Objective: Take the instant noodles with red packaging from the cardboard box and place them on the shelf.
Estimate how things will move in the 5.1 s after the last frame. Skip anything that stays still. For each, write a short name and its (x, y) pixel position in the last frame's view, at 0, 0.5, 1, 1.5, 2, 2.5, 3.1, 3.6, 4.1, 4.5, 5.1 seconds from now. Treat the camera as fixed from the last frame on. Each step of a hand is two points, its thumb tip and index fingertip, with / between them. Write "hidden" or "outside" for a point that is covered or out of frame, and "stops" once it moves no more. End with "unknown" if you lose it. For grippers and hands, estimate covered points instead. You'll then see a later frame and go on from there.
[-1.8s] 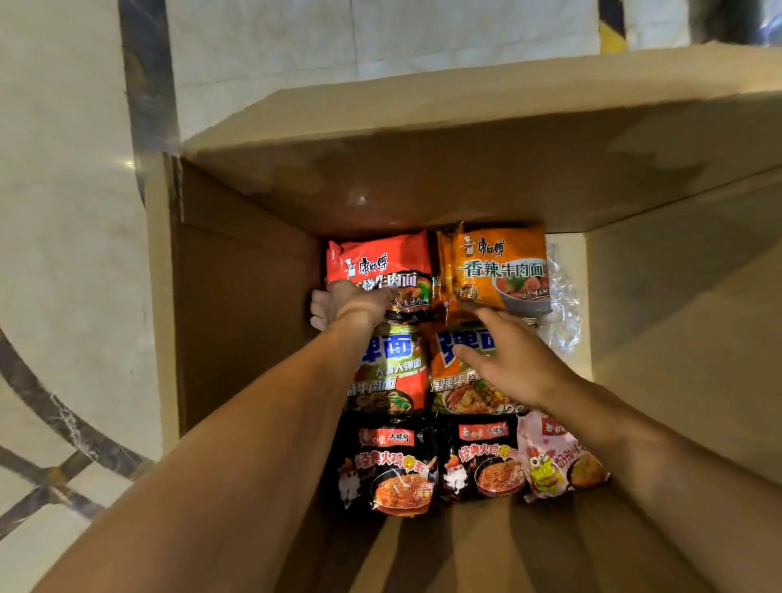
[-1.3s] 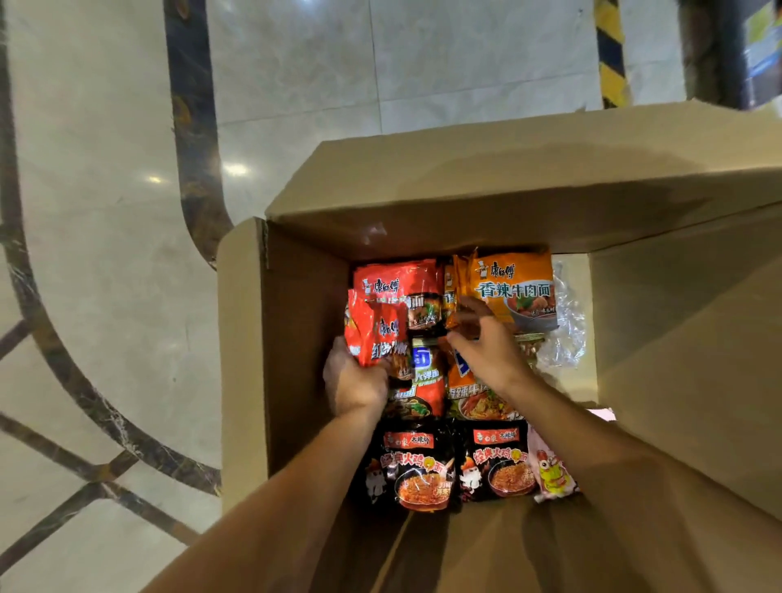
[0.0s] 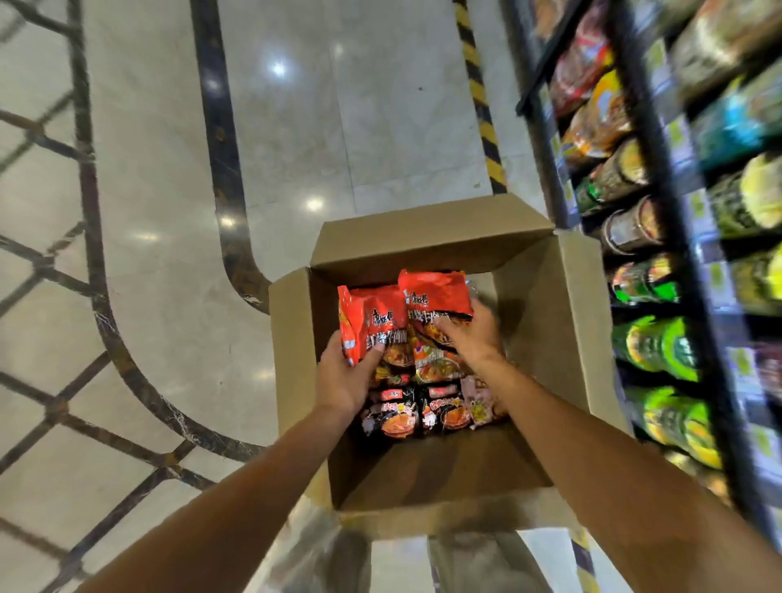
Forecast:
red instant noodle packet: (374, 326) (239, 258) hidden hidden hidden hidden hidden hidden hidden hidden hidden
red instant noodle packet: (436, 309) outside hidden hidden hidden hidden hidden hidden hidden hidden hidden
left hand: (384, 345)/(366, 331) (221, 303)/(219, 206) unknown
right hand: (434, 320)/(446, 306) outside unknown

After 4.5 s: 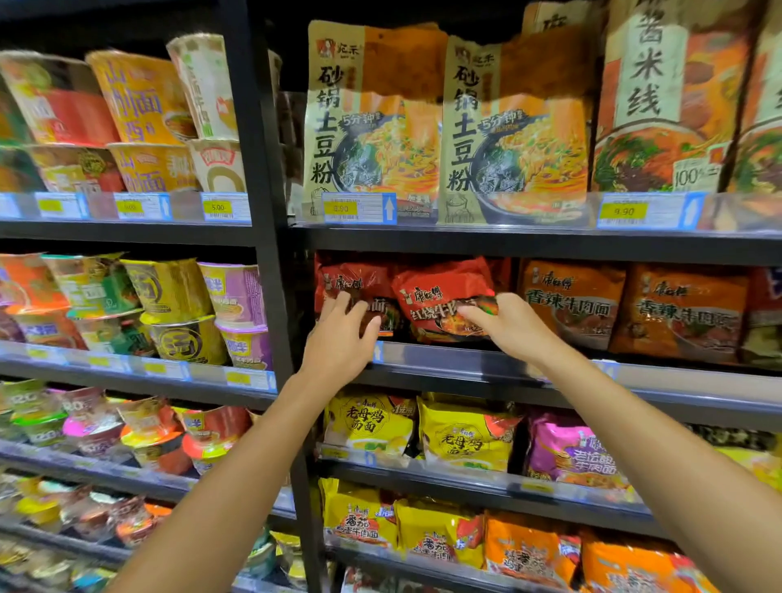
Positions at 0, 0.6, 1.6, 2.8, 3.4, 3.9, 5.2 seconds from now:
red instant noodle packet: (446, 300) (463, 304) stops
left hand: (374, 317)/(362, 306) (396, 339)/(385, 313) (370, 370)/(368, 335) unknown
right hand: (459, 306)/(478, 326) (489, 314)/(517, 334) (421, 354)/(428, 324) outside outside outside outside

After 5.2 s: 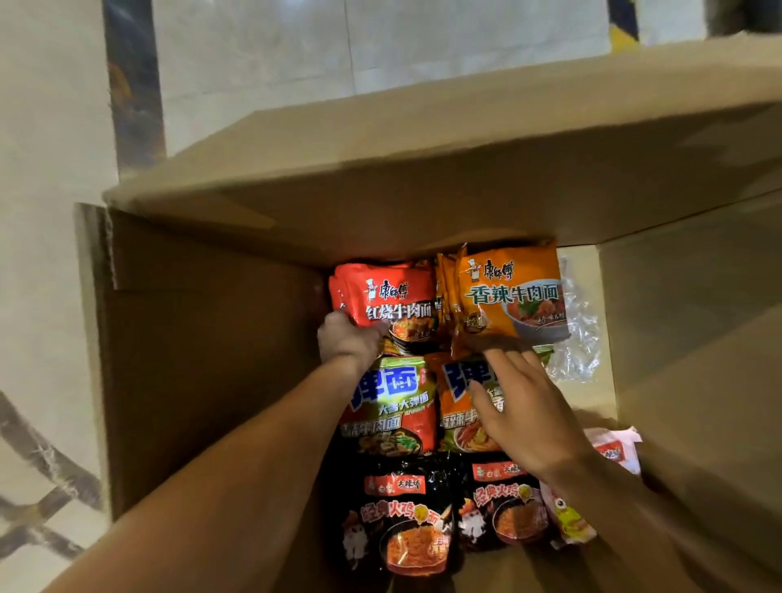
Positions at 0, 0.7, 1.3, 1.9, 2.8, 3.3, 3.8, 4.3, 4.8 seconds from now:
red instant noodle packet: (389, 304) (308, 318) (313, 302) (332, 347) hidden hidden hidden hidden hidden
red instant noodle packet: hidden (378, 293) (395, 290) (562, 368) hidden hidden hidden hidden hidden
left hand: (386, 319)/(364, 316) (314, 357)/(310, 311) (325, 335)/(319, 306) (333, 403)/(331, 342) unknown
right hand: (474, 384)/(473, 362) (388, 328)/(406, 290) (378, 311)/(393, 304) (536, 352)/(559, 330) unknown

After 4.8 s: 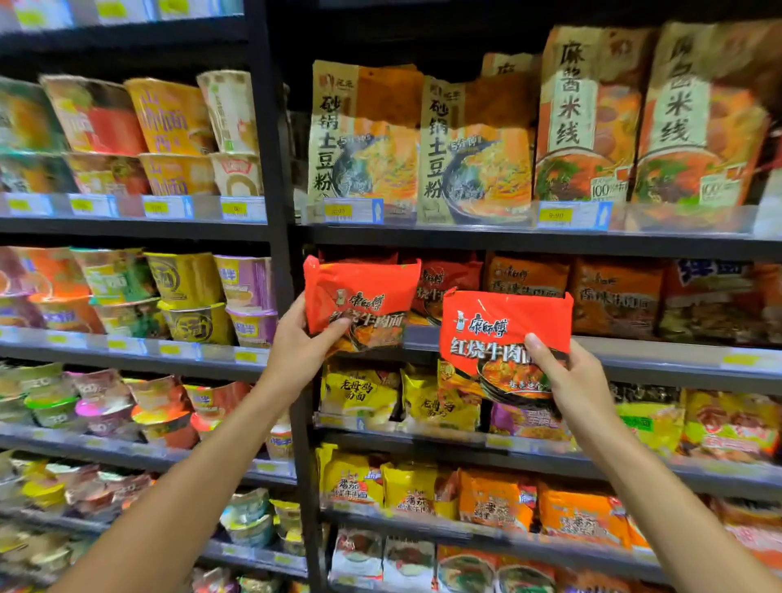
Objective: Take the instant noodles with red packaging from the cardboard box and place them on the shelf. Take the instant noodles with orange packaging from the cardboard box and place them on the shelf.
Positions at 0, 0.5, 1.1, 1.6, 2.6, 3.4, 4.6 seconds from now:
red instant noodle packet: (362, 304) (381, 290) (368, 288) (356, 289) (356, 289) (356, 289) hidden
red instant noodle packet: (506, 345) (487, 317) (468, 293) (434, 287) (435, 294) (440, 290) hidden
left hand: (349, 319)/(338, 289) (362, 304)/(356, 269) (351, 300)/(331, 263) (385, 334)/(385, 301) (387, 334)/(382, 309) (376, 332)/(366, 306) unknown
right hand: (530, 335)/(522, 332) (507, 310)/(504, 303) (482, 294)/(483, 281) (453, 289)/(456, 272) (460, 305)/(475, 299) (430, 328)/(426, 310) outside

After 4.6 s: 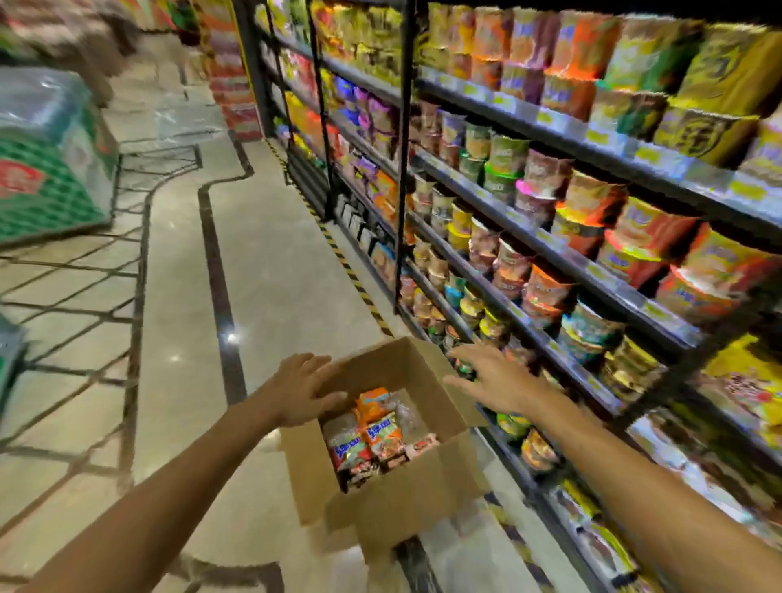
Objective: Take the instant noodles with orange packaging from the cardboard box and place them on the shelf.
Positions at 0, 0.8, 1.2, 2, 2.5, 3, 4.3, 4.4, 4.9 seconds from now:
orange instant noodle packet: (375, 403) (375, 403) (375, 403) (375, 403) (374, 401) (351, 407) (348, 327) (350, 306) (364, 228)
orange instant noodle packet: hidden hidden hidden hidden hidden (372, 400) (392, 327) (399, 309) (435, 238)
left hand: (348, 390)/(342, 365) (342, 364)/(338, 352) (359, 361)/(351, 362) (373, 412)/(366, 407) (372, 407)/(367, 409) (351, 413)/(346, 411) (347, 333)/(343, 332) (348, 312)/(343, 308) (357, 238)/(355, 225)
right hand: (443, 378)/(448, 352) (390, 353)/(391, 341) (391, 342)/(396, 345) (397, 420)/(397, 414) (396, 422)/(392, 415) (375, 407)/(380, 394) (391, 336)/(397, 331) (398, 314)/(405, 315) (436, 244)/(442, 244)

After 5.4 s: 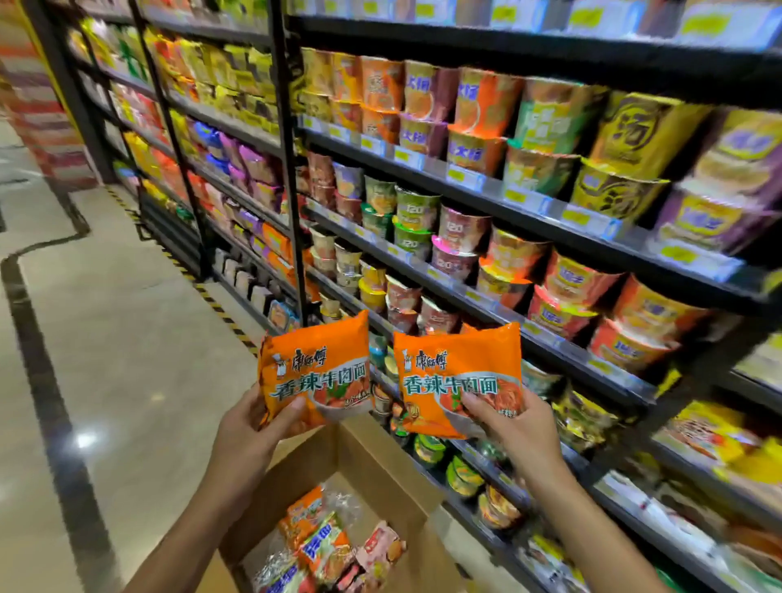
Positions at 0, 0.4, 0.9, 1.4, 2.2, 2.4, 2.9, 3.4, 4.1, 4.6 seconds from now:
orange instant noodle packet: (316, 373) (577, 411) outside hidden outside outside outside outside stops
orange instant noodle packet: (459, 380) outside hidden hidden hidden hidden hidden outside outside outside
left hand: (303, 401)/(300, 381) (545, 438)/(540, 408) outside outside outside outside outside outside outside outside
right hand: (467, 399)/(474, 387) outside unknown

